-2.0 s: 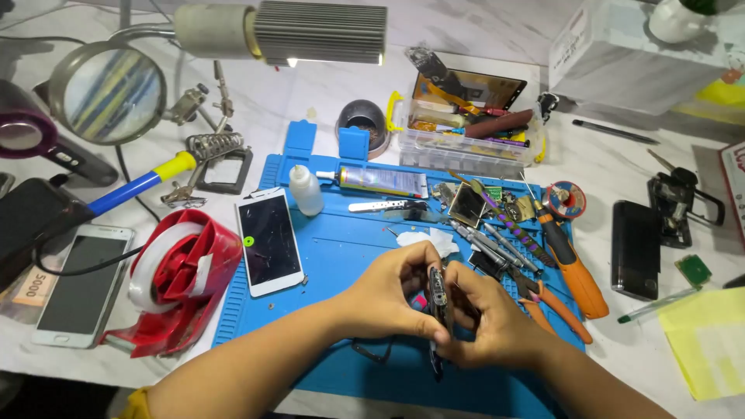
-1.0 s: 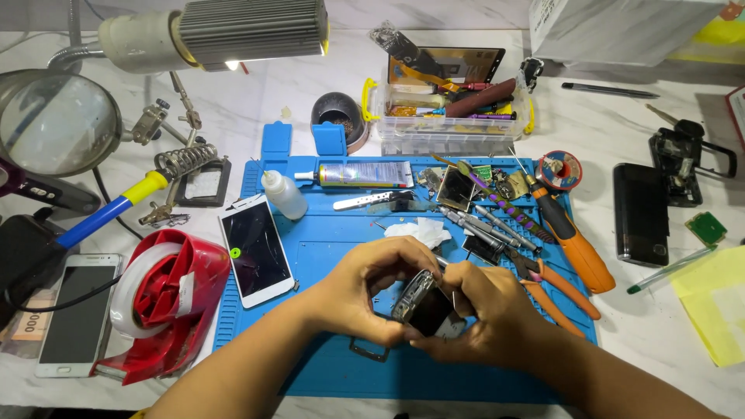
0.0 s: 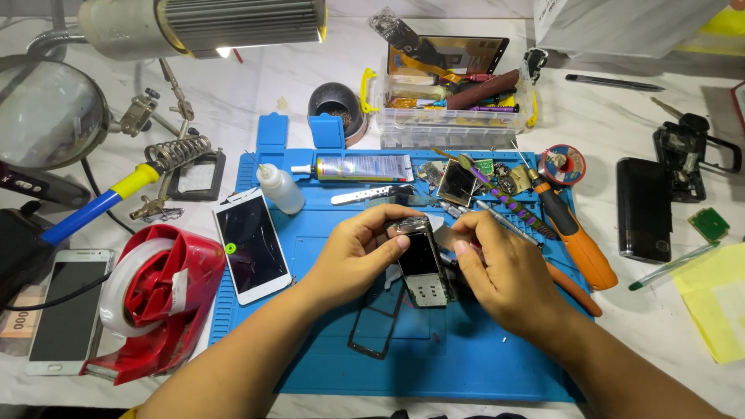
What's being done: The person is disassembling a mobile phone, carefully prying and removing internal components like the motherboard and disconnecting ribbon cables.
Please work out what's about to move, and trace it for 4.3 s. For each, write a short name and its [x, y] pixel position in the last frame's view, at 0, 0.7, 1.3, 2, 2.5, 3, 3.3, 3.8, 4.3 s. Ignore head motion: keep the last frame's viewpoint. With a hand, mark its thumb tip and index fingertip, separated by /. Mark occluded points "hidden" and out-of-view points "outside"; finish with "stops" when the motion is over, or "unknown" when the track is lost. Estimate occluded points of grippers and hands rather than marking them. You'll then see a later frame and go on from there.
partly disassembled black phone: [420, 263] [426, 267] [422, 278] [410, 272] [428, 264] [432, 288] [438, 294] [447, 298] [435, 293]
flat metal pry tool with red and white label: [452, 247] [444, 248] [449, 260] [455, 274] [464, 266] [466, 274] [469, 276] [478, 282] [466, 283]
left hand: [409, 240]/[422, 213] [409, 247]/[424, 233] [437, 280]/[433, 237] [421, 279]/[422, 204] [428, 276]/[428, 211] [432, 283]/[444, 225] [432, 288]/[448, 238] [450, 305]/[455, 243] [443, 333]/[446, 247]
right hand: [461, 241]/[455, 231] [460, 251]/[449, 264] [440, 268]/[431, 249] [417, 297]/[427, 260] [424, 285]/[439, 247] [429, 302]/[430, 226] [437, 306]/[437, 243] [439, 308]/[445, 243] [432, 310]/[438, 252]

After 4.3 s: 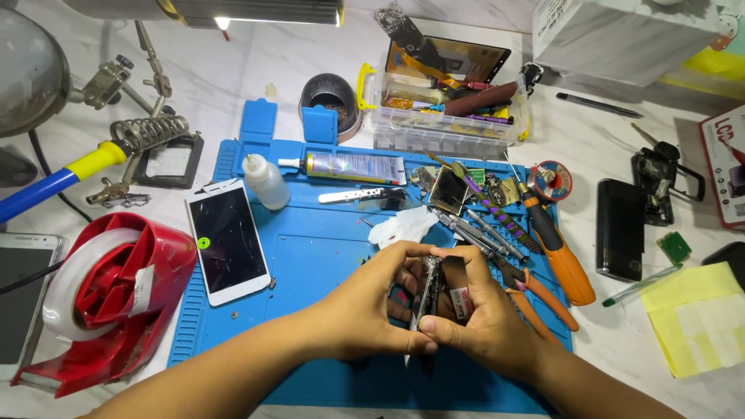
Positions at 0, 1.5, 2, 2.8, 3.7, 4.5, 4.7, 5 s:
partly disassembled black phone: [426, 305] [429, 318] [428, 313] [432, 296] [451, 321] [451, 330] [452, 330] [429, 284]
left hand: [434, 347]/[440, 257] [395, 340]/[434, 277] [420, 345]/[449, 268] [438, 331]/[439, 252] [439, 337]/[455, 284] [434, 325]/[457, 297] [434, 319]/[460, 299] [422, 294]/[436, 250]
right hand: [423, 322]/[430, 262] [434, 340]/[432, 279] [425, 340]/[441, 271] [430, 331]/[434, 270] [427, 341]/[446, 285] [427, 345]/[443, 294] [427, 345]/[443, 294] [452, 311]/[436, 259]

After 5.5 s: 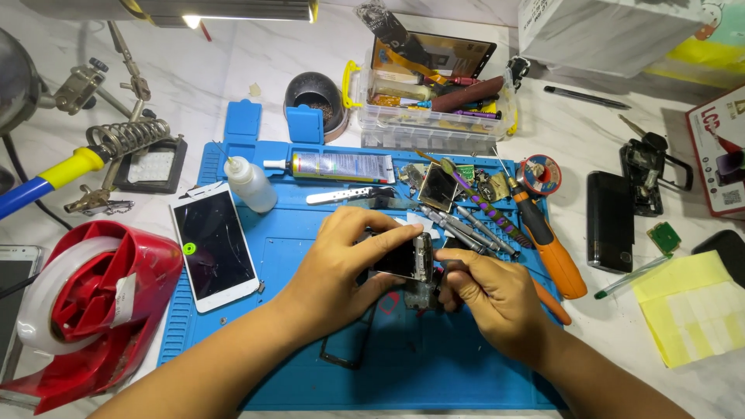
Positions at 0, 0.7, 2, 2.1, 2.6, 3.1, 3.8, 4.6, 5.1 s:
left hand: [402, 277]/[417, 228] [400, 281]/[421, 238] [401, 255]/[424, 244] [388, 268]/[420, 240] [401, 275]/[423, 245] [400, 274]/[422, 239] [391, 274]/[420, 239] [397, 278]/[422, 244] [391, 279]/[420, 243]
right hand: [453, 276]/[435, 257] [450, 284]/[443, 290] [450, 278]/[444, 279] [449, 278]/[443, 280] [450, 279]/[450, 292] [448, 278]/[445, 282] stops

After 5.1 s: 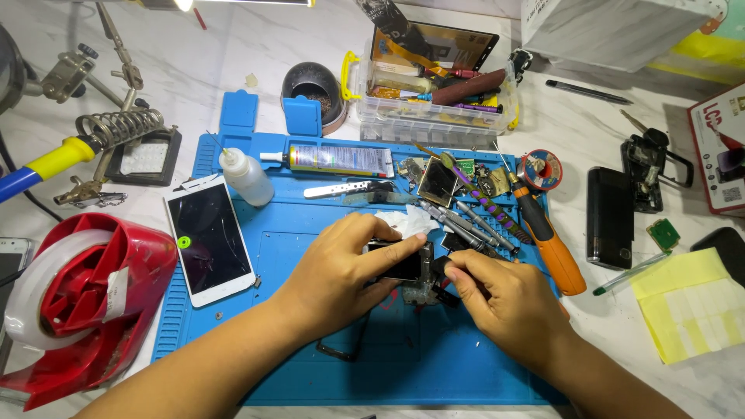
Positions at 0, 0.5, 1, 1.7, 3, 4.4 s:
left hand: [391, 274]/[422, 237] [391, 274]/[421, 238] [385, 260]/[421, 241] [388, 280]/[420, 245] [400, 249]/[418, 237] [398, 251]/[384, 219]
right hand: [452, 272]/[447, 276] [450, 274]/[446, 277] [448, 275]/[443, 276] [444, 279]/[447, 294] [447, 285]/[449, 287] [415, 322]/[424, 260]

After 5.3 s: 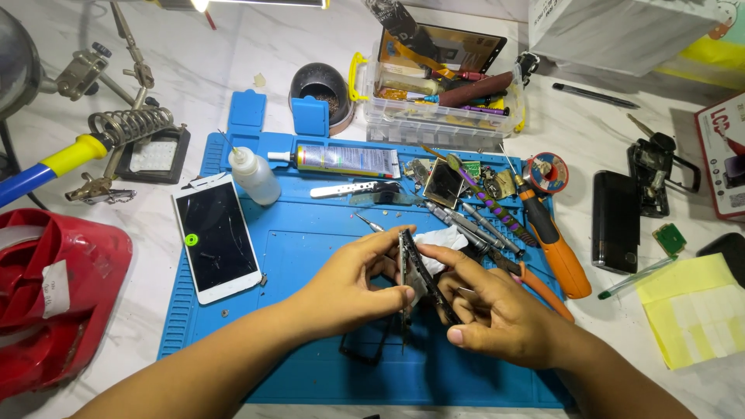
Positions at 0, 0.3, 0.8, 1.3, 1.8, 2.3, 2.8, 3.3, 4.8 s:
partly disassembled black phone: [419, 279] [420, 280] [414, 274] [433, 276] [422, 269] [385, 224] [337, 192] [354, 203] [370, 229]
silver precision screwdriver: hidden hidden hidden hidden hidden [445, 269] [445, 269] [455, 241] [461, 305]
crumpled white tissue: [440, 243] [440, 243] [440, 243] [440, 243] [440, 243] [440, 243] [440, 243] [434, 217] [425, 233]
left hand: [410, 294]/[419, 230] [410, 297]/[427, 263] [407, 287]/[415, 226] [433, 322]/[435, 229] [401, 271]/[410, 224] [399, 252]/[373, 213] [361, 219]/[319, 184] [372, 211]/[336, 196] [388, 229]/[359, 226]
right hand: [445, 333]/[416, 246] [458, 331]/[419, 253] [426, 338]/[412, 242] [468, 287]/[423, 250] [480, 305]/[425, 242] [488, 231]/[494, 231] [426, 291]/[431, 284] [455, 254]/[465, 250] [466, 315]/[475, 302]

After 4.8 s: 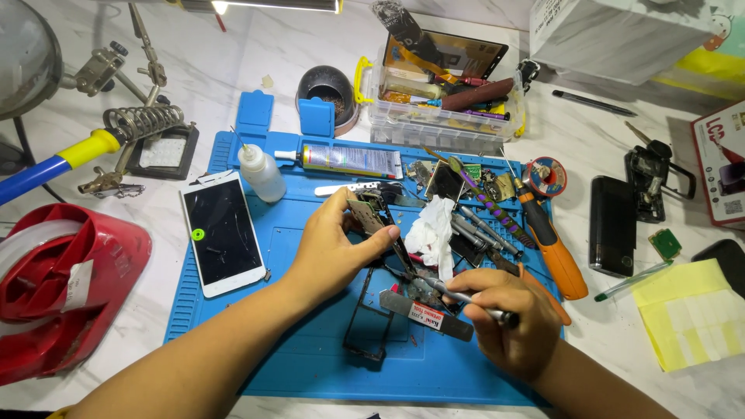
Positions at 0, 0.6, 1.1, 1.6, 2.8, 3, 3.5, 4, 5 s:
silver precision screwdriver: [468, 300] [465, 305] [475, 286] [434, 297] [432, 290] [432, 291] [426, 280] [420, 281] [425, 275]
left hand: [395, 229]/[366, 225] [387, 232]/[366, 221] [389, 238]/[364, 224] [409, 262]/[372, 245] [379, 237]/[364, 224] [376, 238]/[366, 227] [387, 222]/[361, 216] [385, 220]/[360, 217] [378, 221]/[350, 220]
right hand: [471, 313]/[480, 300] [460, 311]/[467, 302] [474, 287]/[478, 284] [444, 313]/[437, 303] [440, 283]/[435, 289] [439, 283]/[432, 289] [452, 295]/[437, 273] [449, 310]/[430, 281] [449, 288]/[430, 265]

